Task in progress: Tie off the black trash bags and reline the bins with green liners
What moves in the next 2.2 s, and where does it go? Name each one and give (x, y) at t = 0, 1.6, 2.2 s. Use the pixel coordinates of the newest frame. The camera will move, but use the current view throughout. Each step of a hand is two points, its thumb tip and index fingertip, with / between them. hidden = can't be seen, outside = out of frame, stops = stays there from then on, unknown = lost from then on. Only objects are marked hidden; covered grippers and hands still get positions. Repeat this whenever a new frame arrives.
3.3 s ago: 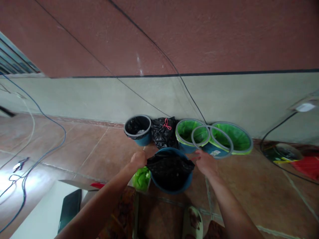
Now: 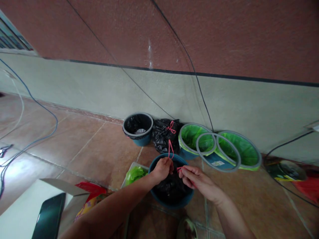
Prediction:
left hand: (172, 159)/(172, 167) (181, 169)/(182, 179) (177, 165)/(181, 172)
right hand: (182, 169)/(181, 179) (185, 159)/(183, 149) (183, 173)/(184, 182)

